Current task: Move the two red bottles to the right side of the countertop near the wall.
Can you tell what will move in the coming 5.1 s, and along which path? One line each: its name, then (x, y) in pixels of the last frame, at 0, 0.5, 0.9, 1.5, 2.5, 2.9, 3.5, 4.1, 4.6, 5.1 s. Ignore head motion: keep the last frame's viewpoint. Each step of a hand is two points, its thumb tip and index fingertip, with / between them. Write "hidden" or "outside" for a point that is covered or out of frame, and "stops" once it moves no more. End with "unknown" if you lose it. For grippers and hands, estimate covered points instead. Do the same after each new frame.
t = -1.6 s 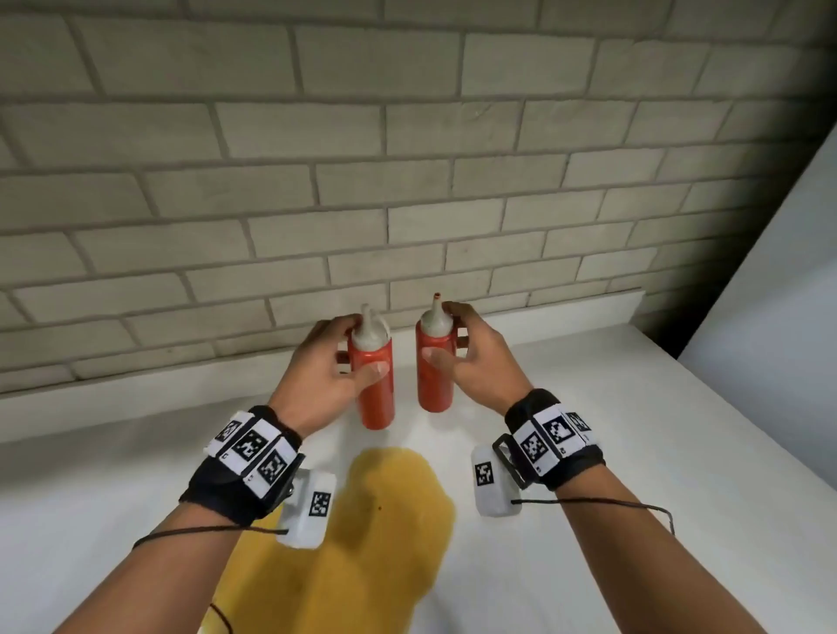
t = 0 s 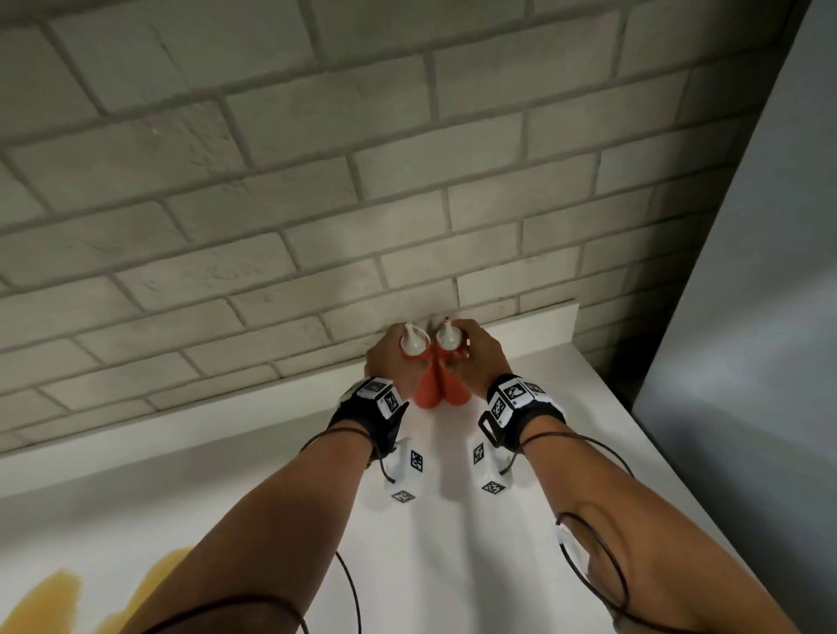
left hand: (428, 354)/(421, 336) (434, 359)/(418, 328) (398, 457)/(389, 422) unknown
right hand: (445, 361)/(448, 332) (438, 367)/(447, 321) (464, 458)/(465, 432) unknown

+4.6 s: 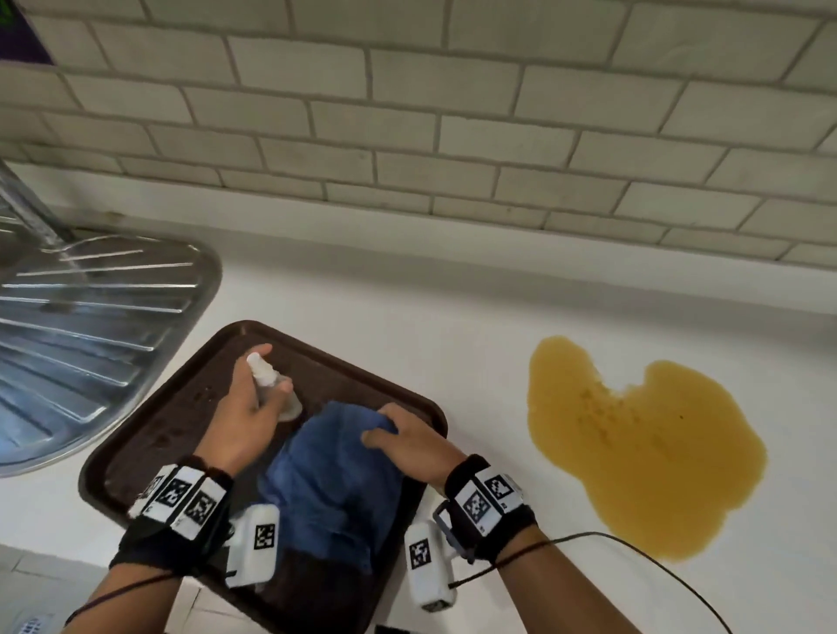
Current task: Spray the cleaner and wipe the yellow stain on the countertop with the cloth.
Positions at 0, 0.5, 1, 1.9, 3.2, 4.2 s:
small clear spray bottle: (273, 388) (395, 450) (567, 514) (555, 375) (666, 409) (596, 429)
blue cloth: (333, 481) (479, 472) (606, 546) (604, 548) (677, 572) (687, 399)
left hand: (286, 385)/(272, 345) (412, 440)/(410, 386) (592, 501)/(595, 452) (574, 379)/(573, 358) (695, 414)/(695, 387) (622, 430)/(630, 398)
right hand: (362, 434)/(374, 435) (523, 435)/(533, 436) (723, 548)/(741, 553) (651, 598)/(643, 553) (768, 618)/(745, 594) (694, 415)/(682, 359)

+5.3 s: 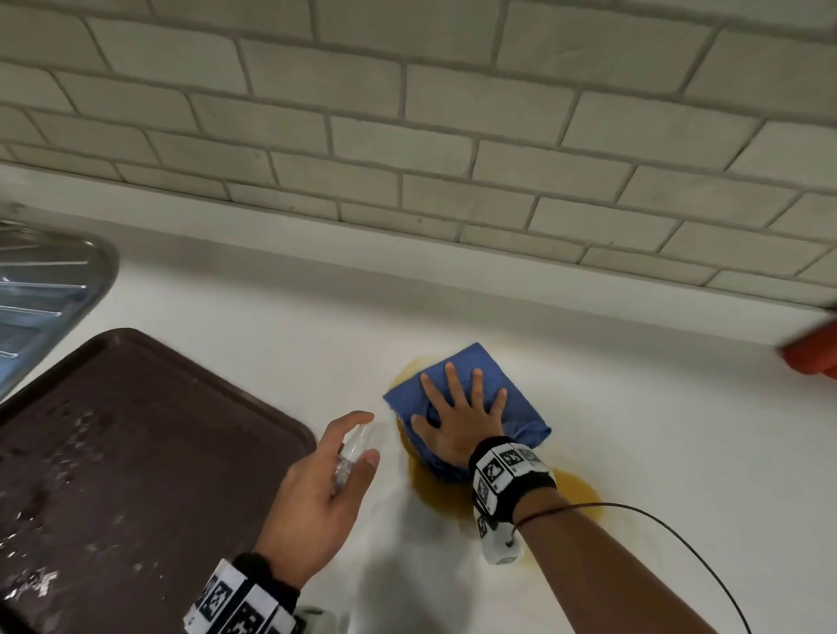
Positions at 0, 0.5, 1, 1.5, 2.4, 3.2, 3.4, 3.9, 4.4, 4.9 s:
small clear spray bottle: (349, 455) (334, 460) (316, 438) (337, 431) (446, 440) (305, 470) (289, 461) (275, 457) (324, 473) (455, 501)
blue cloth: (467, 409) (470, 385) (444, 400) (451, 371) (656, 520) (442, 373) (428, 391) (419, 403) (440, 473) (598, 571)
left hand: (373, 454)/(377, 422) (357, 461)/(361, 428) (339, 436)/(342, 400) (352, 438)/(354, 388) (460, 437)/(470, 414) (329, 455)/(329, 417) (308, 453)/(309, 413) (298, 452)/(302, 414) (347, 468)/(352, 426) (476, 500)/(479, 454)
right hand: (414, 417)/(426, 377) (423, 374)/(439, 347) (390, 406)/(403, 370) (404, 374)/(417, 342) (593, 503)/(609, 458) (393, 378)/(402, 347) (379, 402)/(386, 366) (365, 415)/(374, 375) (392, 492)/(393, 440) (545, 571)/(546, 507)

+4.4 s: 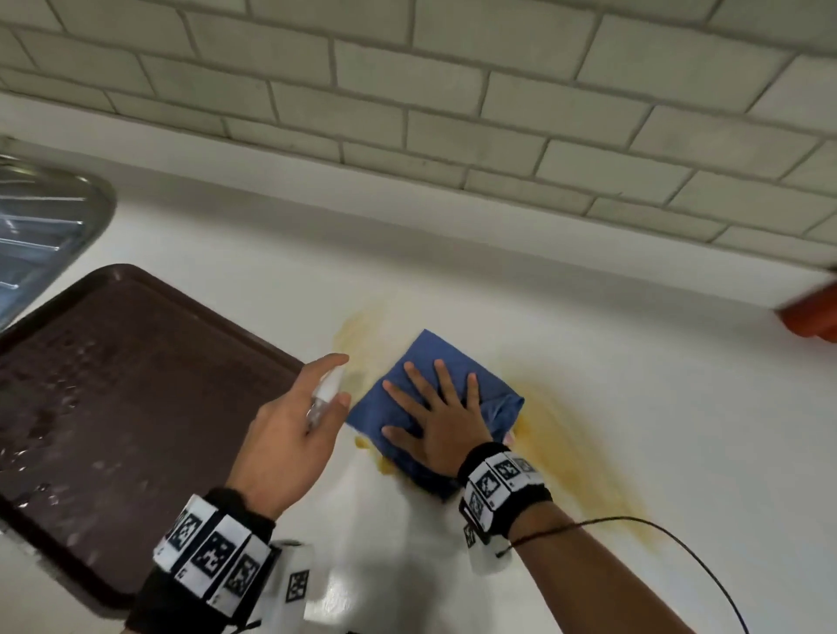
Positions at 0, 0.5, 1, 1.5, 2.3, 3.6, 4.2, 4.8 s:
small clear spray bottle: (322, 397) (448, 426) (514, 479) (465, 496) (432, 454) (453, 509) (421, 375) (357, 268)
blue cloth: (434, 412) (582, 504) (660, 553) (658, 616) (640, 564) (603, 609) (596, 598) (534, 455)
left hand: (344, 394)/(350, 355) (468, 426)/(473, 384) (532, 481)/(539, 432) (483, 501)/(492, 450) (453, 460)/(469, 417) (471, 510)/(483, 484) (432, 379)/(445, 368) (367, 274)/(376, 260)
right hand: (387, 426)/(390, 380) (531, 502)/(535, 447) (601, 549)/(601, 499) (619, 623)/(636, 572) (612, 563)/(641, 515) outside/(589, 569) (553, 597)/(589, 554) (493, 449)/(533, 409)

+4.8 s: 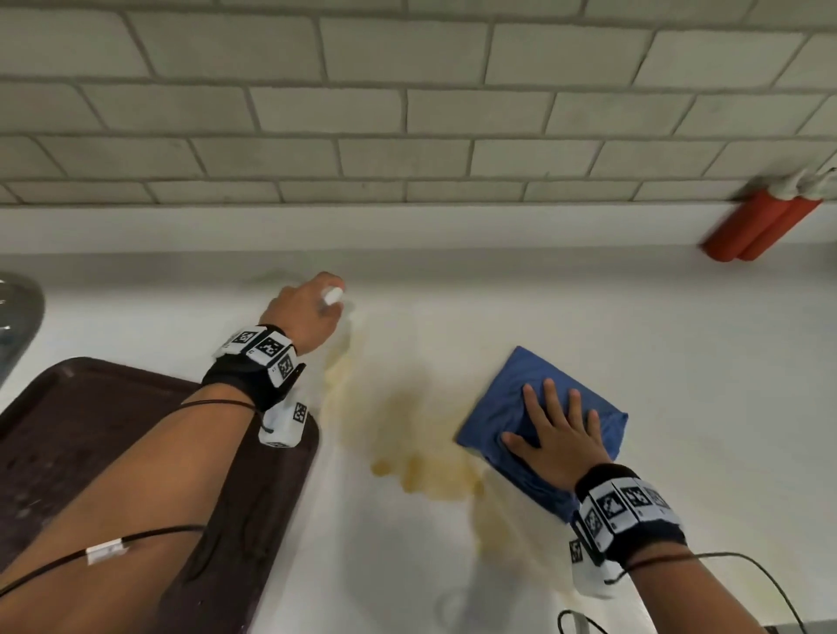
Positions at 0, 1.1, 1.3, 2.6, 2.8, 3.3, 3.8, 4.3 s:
small clear spray bottle: (328, 299) (266, 367) (253, 394) (251, 387) (283, 373) (297, 387) (341, 381) (345, 399)
blue cloth: (541, 429) (399, 335) (380, 359) (380, 407) (383, 417) (454, 374) (412, 467) (514, 413)
left hand: (339, 303)/(345, 288) (288, 364)/(289, 340) (274, 389)/(275, 363) (272, 379)/(269, 351) (302, 366)/(302, 340) (318, 381)/(319, 356) (362, 376)/(365, 349) (365, 391)/(367, 365)
right hand: (504, 435)/(527, 387) (369, 357)/(378, 314) (363, 387)/(343, 345) (328, 432)/(332, 386) (331, 438)/(334, 390) (409, 385)/(417, 347) (357, 499)/(359, 440) (466, 425)/(473, 378)

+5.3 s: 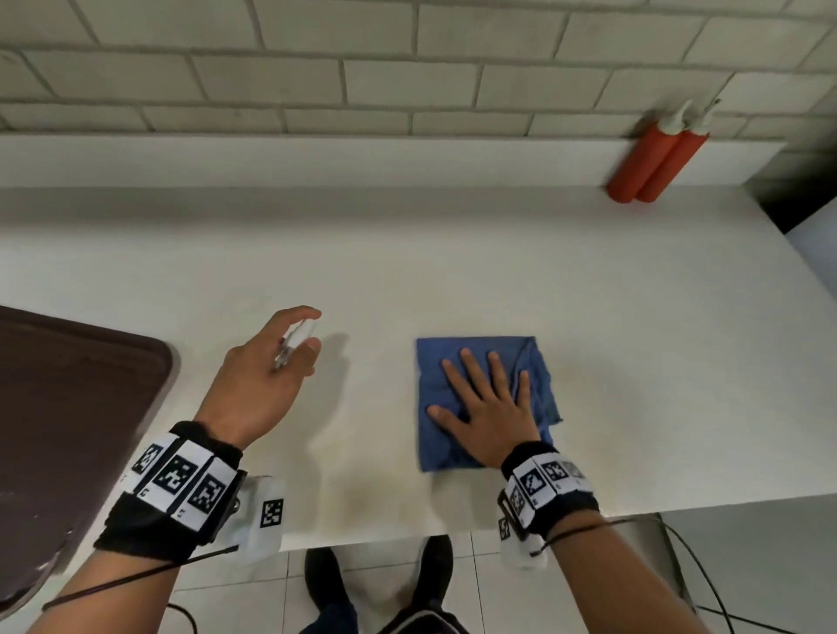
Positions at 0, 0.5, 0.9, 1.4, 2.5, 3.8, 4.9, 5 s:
small clear spray bottle: (293, 344) (384, 364) (402, 381) (454, 390) (407, 375) (271, 333) (95, 389) (109, 405)
blue cloth: (485, 400) (522, 453) (515, 455) (560, 459) (534, 448) (446, 415) (269, 397) (294, 410)
left hand: (312, 337)/(321, 313) (403, 362)/(414, 337) (420, 380)/(432, 358) (474, 390)/(485, 366) (428, 374)/(437, 348) (288, 328)/(287, 294) (115, 382)/(118, 354) (130, 399)/(132, 368)
right hand: (435, 409)/(449, 359) (522, 427)/(526, 394) (559, 415)/(565, 403) (643, 446)/(621, 427) (498, 453)/(504, 409) (396, 424)/(411, 380) (219, 432)/(227, 380) (243, 449)/(252, 393)

